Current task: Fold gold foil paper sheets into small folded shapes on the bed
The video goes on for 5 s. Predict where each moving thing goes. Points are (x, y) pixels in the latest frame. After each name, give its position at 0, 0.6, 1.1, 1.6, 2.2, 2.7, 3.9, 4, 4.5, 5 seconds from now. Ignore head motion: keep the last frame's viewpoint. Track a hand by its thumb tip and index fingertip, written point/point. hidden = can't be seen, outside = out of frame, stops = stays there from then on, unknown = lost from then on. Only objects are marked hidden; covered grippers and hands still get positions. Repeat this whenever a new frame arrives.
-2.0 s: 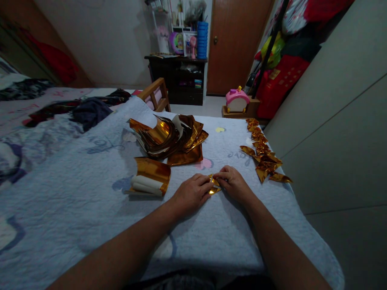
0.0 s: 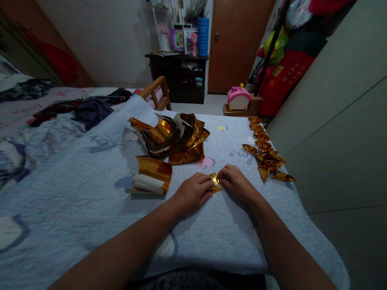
right hand: (220, 179)/(217, 181) (219, 180)/(216, 181) (218, 181)/(215, 180) (218, 181)/(216, 179) (216, 172)/(216, 161) (218, 177)/(217, 160) (216, 176)/(215, 175) (216, 177)/(215, 176) (215, 176)/(214, 174) (216, 175)/(218, 176)

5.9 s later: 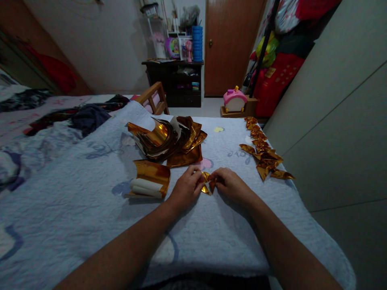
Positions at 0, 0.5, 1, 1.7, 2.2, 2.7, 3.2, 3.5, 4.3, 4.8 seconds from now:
left hand: (202, 182)/(204, 183) (201, 186)/(206, 188) (202, 185)/(207, 187) (203, 188)/(207, 188) (203, 191)/(205, 188) (202, 187)/(203, 188) (203, 183)/(202, 185) stops
right hand: (219, 183)/(211, 183) (218, 182)/(212, 181) (216, 182)/(209, 181) (211, 184)/(208, 188) (213, 183)/(210, 187) (214, 183)/(210, 186) (214, 181)/(213, 184) (213, 183)/(211, 185) (211, 180)/(210, 183) (211, 180)/(211, 183)

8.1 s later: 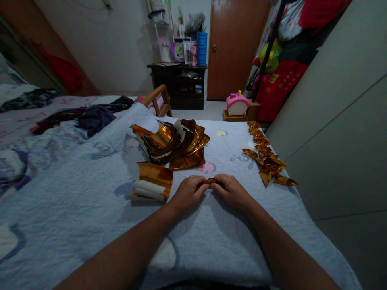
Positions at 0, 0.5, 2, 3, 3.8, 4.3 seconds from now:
left hand: (209, 185)/(208, 190) (208, 183)/(206, 191) (205, 180)/(205, 187) (205, 179)/(209, 179) stops
right hand: (212, 184)/(210, 189) (212, 184)/(210, 188) (217, 179)/(219, 187) (218, 177)/(219, 185) (219, 179)/(216, 183) (218, 179)/(215, 183)

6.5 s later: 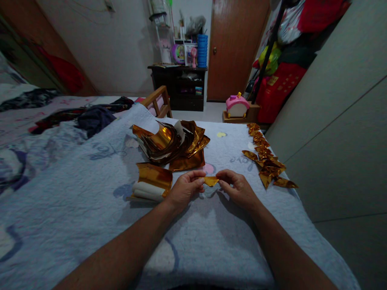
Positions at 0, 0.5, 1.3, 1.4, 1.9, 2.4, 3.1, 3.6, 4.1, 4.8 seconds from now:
left hand: (207, 180)/(205, 175) (208, 181)/(207, 175) (209, 182)/(208, 176) (209, 183)/(208, 176) (211, 190)/(213, 181) (210, 189)/(213, 183) (211, 187)/(214, 185) (212, 187)/(213, 186) (211, 184)/(212, 184) (211, 184)/(211, 184)
right hand: (219, 183)/(215, 179) (219, 184)/(217, 180) (219, 186)/(220, 183) (220, 186)/(220, 183) (223, 185)/(224, 183) stops

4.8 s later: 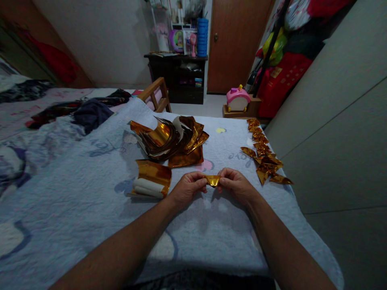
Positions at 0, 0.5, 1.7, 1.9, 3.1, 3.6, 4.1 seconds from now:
small folded gold foil paper: (212, 180) (212, 180) (213, 181) (215, 183) (214, 178) (236, 158) hidden
left hand: (209, 181)/(209, 181) (209, 179)/(209, 179) (209, 180)/(209, 178) (209, 180)/(208, 179) (204, 181)/(210, 183) (201, 181)/(209, 173) (200, 184)/(210, 179)
right hand: (219, 180)/(221, 182) (221, 183)/(220, 181) (222, 181)/(221, 181) (222, 181)/(222, 177) (219, 176)/(223, 177) (239, 163)/(244, 164) (262, 154)/(266, 156)

